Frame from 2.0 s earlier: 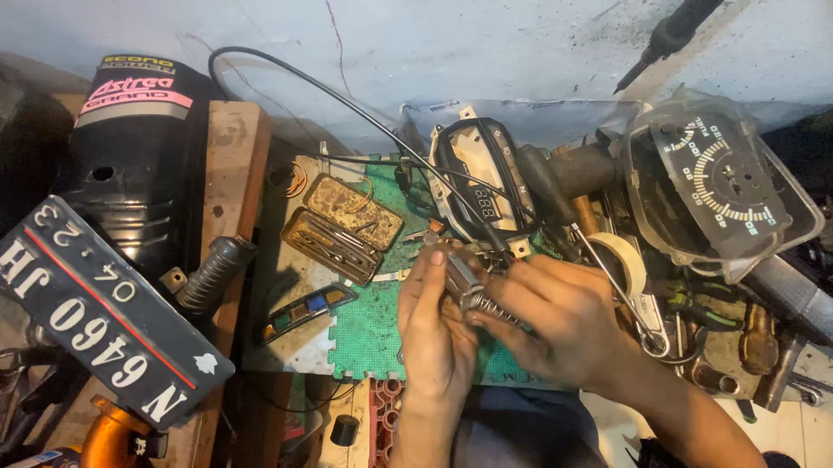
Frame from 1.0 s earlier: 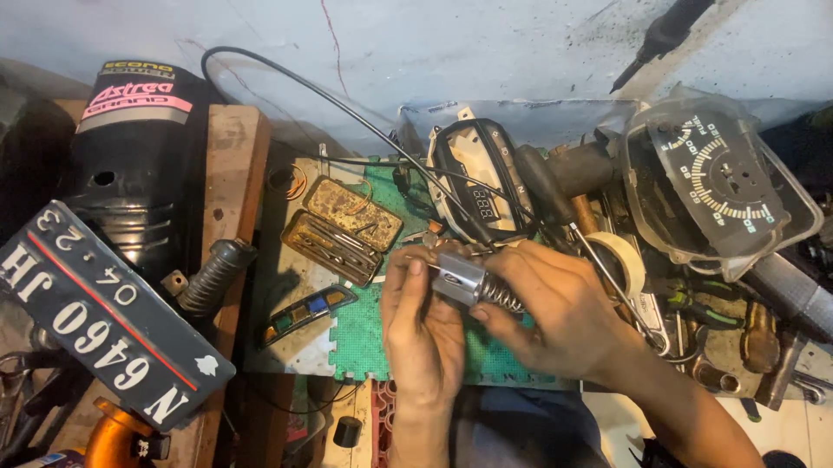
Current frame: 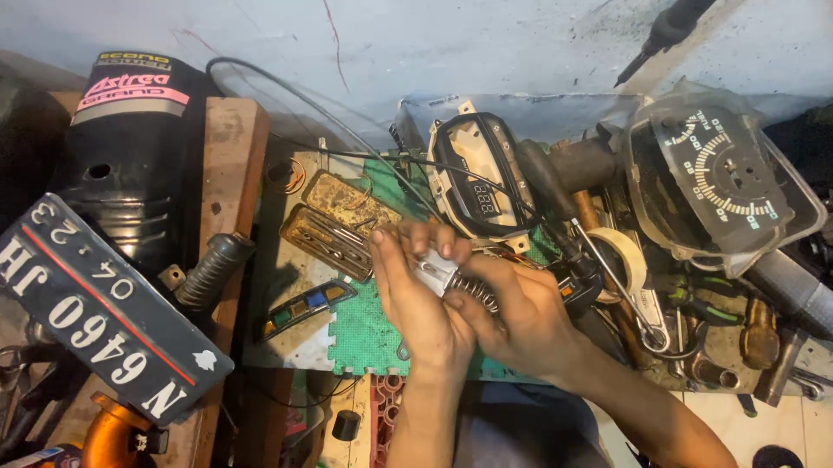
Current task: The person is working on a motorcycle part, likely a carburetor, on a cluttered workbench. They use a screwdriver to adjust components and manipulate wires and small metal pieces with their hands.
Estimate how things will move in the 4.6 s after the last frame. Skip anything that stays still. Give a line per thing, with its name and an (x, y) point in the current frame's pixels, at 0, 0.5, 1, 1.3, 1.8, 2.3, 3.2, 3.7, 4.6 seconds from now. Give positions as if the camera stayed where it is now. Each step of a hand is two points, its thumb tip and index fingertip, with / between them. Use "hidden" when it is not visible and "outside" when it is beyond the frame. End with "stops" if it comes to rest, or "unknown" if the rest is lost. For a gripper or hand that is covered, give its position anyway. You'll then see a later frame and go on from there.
silver carburetor throttle slide with needle: (436, 272) (436, 270) (446, 278) (458, 272) (436, 273) (414, 264) (406, 278) (438, 309) (444, 304)
metal coil spring: (476, 290) (472, 288) (497, 305) (490, 294) (494, 301) (498, 308) (502, 307) (509, 312) (513, 300)
black throttle cable with metal cap: (351, 133) (352, 115) (353, 114) (356, 112) (350, 117) (345, 135) (352, 134) (351, 142) (345, 144)
small white plastic retainer: hidden hidden hidden hidden (470, 291) (478, 285) (483, 279) (493, 289) (484, 328)
left hand: (375, 231)/(403, 239) (381, 219)/(394, 231) (388, 228)/(404, 223) (399, 244)/(421, 220) (394, 235)/(421, 231) (370, 228)/(393, 223) (381, 252)/(394, 237) (477, 303)/(485, 265) (486, 284)/(479, 270)
right hand: (451, 296)/(466, 259) (470, 292)/(469, 278) (485, 296)/(486, 278) (498, 289)/(507, 274) (485, 301)/(488, 287) (503, 307)/(509, 293) (508, 301)/(513, 294) (515, 309)/(523, 294) (509, 300)/(513, 287)

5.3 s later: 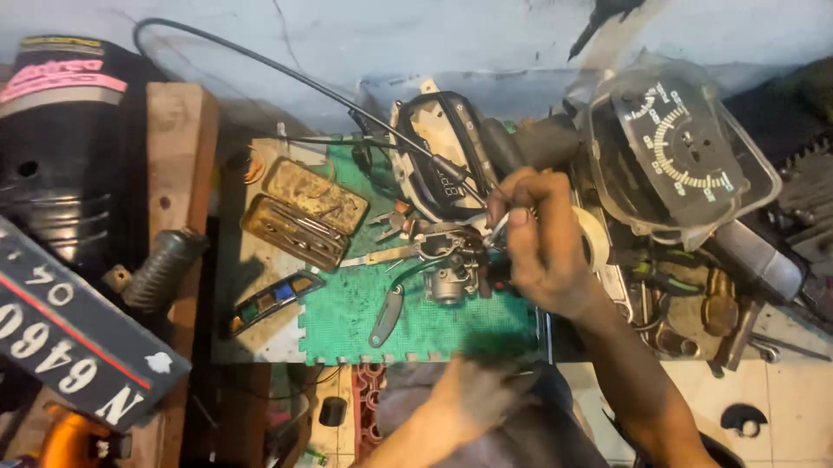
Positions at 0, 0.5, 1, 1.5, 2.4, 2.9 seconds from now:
metal coil spring: (498, 227) (515, 237) (471, 259) (474, 221) (453, 195) (464, 202)
black throttle cable with metal cap: (332, 94) (372, 126) (352, 154) (370, 120) (393, 62) (354, 60)
left hand: (504, 410)/(530, 371) (511, 397)/(507, 381) (419, 240)/(406, 207) (460, 211)/(460, 205) (401, 170)/(408, 174) (428, 178)/(438, 184)
right hand: (514, 211)/(516, 204) (529, 224)/(531, 218) (473, 248)/(480, 238) (485, 213)/(486, 198) (437, 201)/(449, 174) (456, 217)/(464, 189)

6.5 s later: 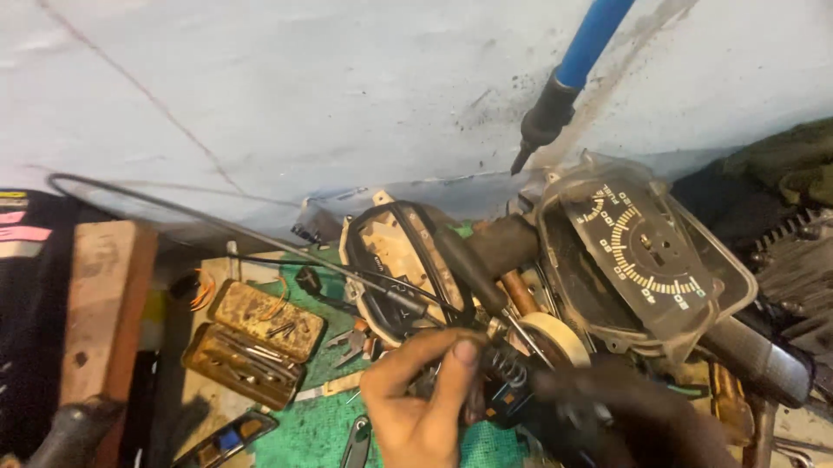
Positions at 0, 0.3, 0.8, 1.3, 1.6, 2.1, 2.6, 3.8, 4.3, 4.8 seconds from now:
metal coil spring: (506, 365) (493, 352) (486, 304) (482, 246) (479, 211) (475, 216) (471, 227) (484, 311) (497, 285) (497, 305)
black throttle cable with metal cap: (260, 235) (282, 239) (287, 195) (243, 175) (239, 123) (276, 106) (280, 108) (276, 202) (284, 172) (277, 198)
small white plastic retainer: hidden (511, 314) (552, 340) (528, 291) (515, 264) (494, 223) hidden (502, 304) hidden hidden
left hand: (471, 359)/(476, 352) (470, 334)/(472, 327) (453, 291)/(465, 283) (472, 253)/(470, 243) (462, 197)/(461, 188) (464, 212)/(462, 207) (455, 213)/(456, 205) (520, 347)/(523, 337) (501, 337)/(486, 314) (427, 272)/(432, 276)
right hand: (560, 402)/(561, 368) (518, 326)/(509, 295) (553, 324)/(533, 305) (490, 254)/(475, 241) (466, 217)/(470, 198) (464, 241)/(469, 215) (468, 248)/(472, 217) (518, 302)/(478, 293) (488, 258)/(480, 286) (516, 320)/(513, 303)

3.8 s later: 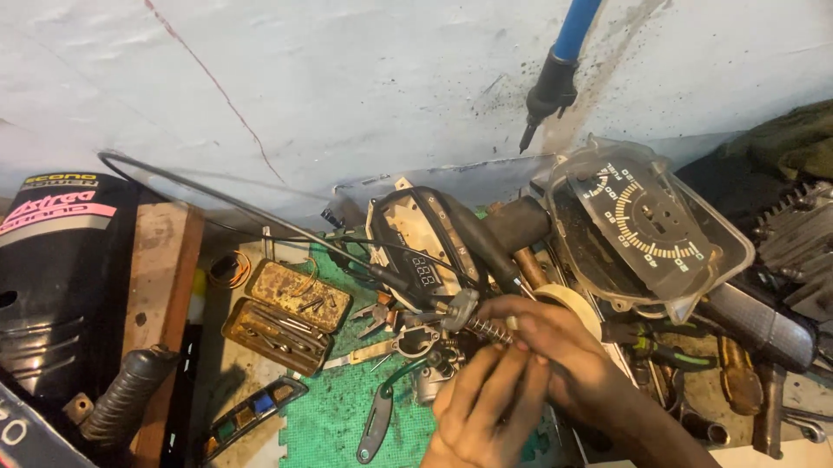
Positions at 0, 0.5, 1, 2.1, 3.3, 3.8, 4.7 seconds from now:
silver carburetor throttle slide with needle: hidden hidden hidden (377, 332) (442, 361) (468, 375) (467, 378)
metal coil spring: (492, 330) (506, 303) (503, 322) (474, 402) (463, 393) stops
black throttle cable with metal cap: (267, 214) (278, 181) (270, 209) (275, 221) stops
small white plastic retainer: (512, 322) hidden hidden hidden (552, 359) (534, 363) hidden
left hand: (531, 371)/(536, 361) (511, 361)/(495, 336) (431, 287)/(437, 291) (342, 278)/(390, 293) (416, 363)/(438, 337) (443, 382)/(461, 356) (452, 385)/(450, 369)
right hand: (529, 320)/(486, 309) (496, 272)/(488, 302) (527, 339)/(523, 320) (494, 459)/(478, 408) (532, 373)/(528, 361) (493, 377)/(489, 367) (492, 368)/(474, 361)

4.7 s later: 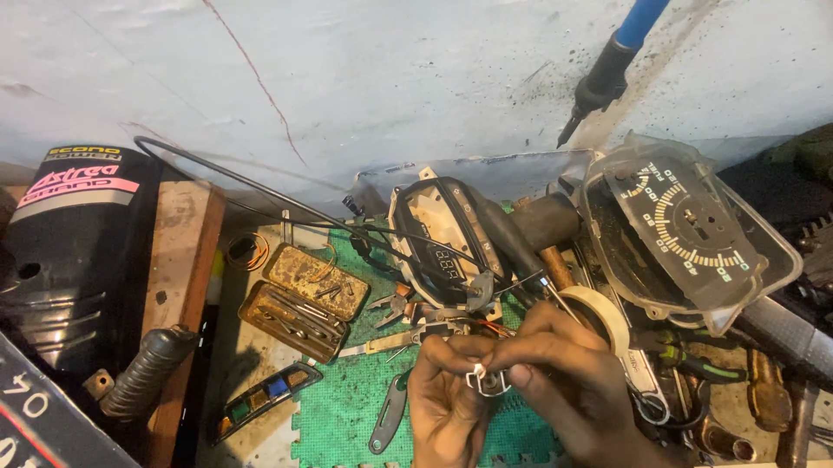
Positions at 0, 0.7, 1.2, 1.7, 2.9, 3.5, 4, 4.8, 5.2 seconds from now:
silver carburetor throttle slide with needle: (489, 380) (488, 405) (479, 388) (444, 361) (484, 379) (496, 384) (524, 364) (515, 361) (523, 363)
left hand: (474, 386)/(470, 369) (479, 427)/(462, 394) (484, 401)/(468, 372) (457, 358)/(429, 346) (487, 388)/(475, 390) (503, 412)/(493, 401) (481, 391)/(466, 381) (513, 397)/(479, 367) (521, 399)/(481, 349)
right hand: (516, 371)/(498, 362) (493, 398)/(491, 353) (498, 392)/(491, 364) (520, 353)/(513, 312) (516, 394)/(520, 366) (509, 424)/(511, 368) (536, 384)/(533, 351) stops

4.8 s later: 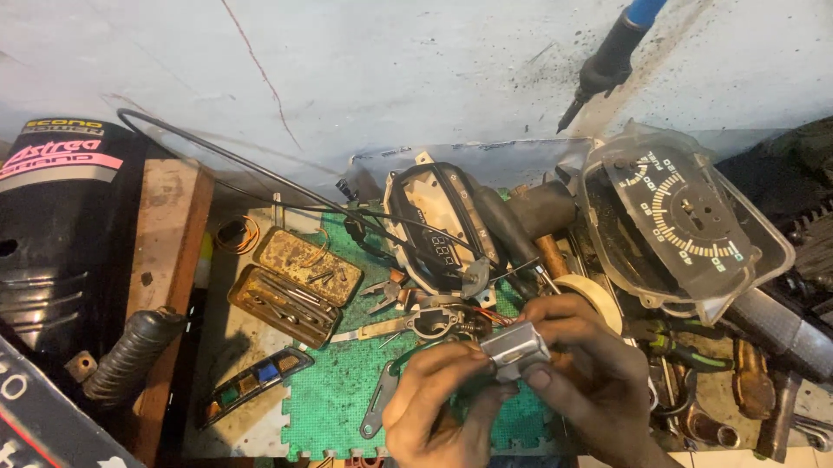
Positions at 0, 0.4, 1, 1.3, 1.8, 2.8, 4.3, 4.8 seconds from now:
silver carburetor throttle slide with needle: (515, 351) (524, 353) (522, 336) (500, 323) (506, 336) (463, 353) (477, 401) (466, 384)
left hand: (512, 387)/(480, 356) (521, 389)/(483, 339) (491, 370)/(463, 343) (447, 354)/(449, 349) (453, 364)/(453, 363) (436, 362)/(433, 368) (481, 419)/(458, 375) (471, 394)/(473, 365)
right hand: (533, 376)/(532, 340) (535, 375)/(537, 335) (533, 346)/(533, 321) (516, 333)/(511, 320) (524, 343)/(514, 325) (544, 330)/(543, 313) (491, 423)/(483, 385) (508, 300)/(508, 271)

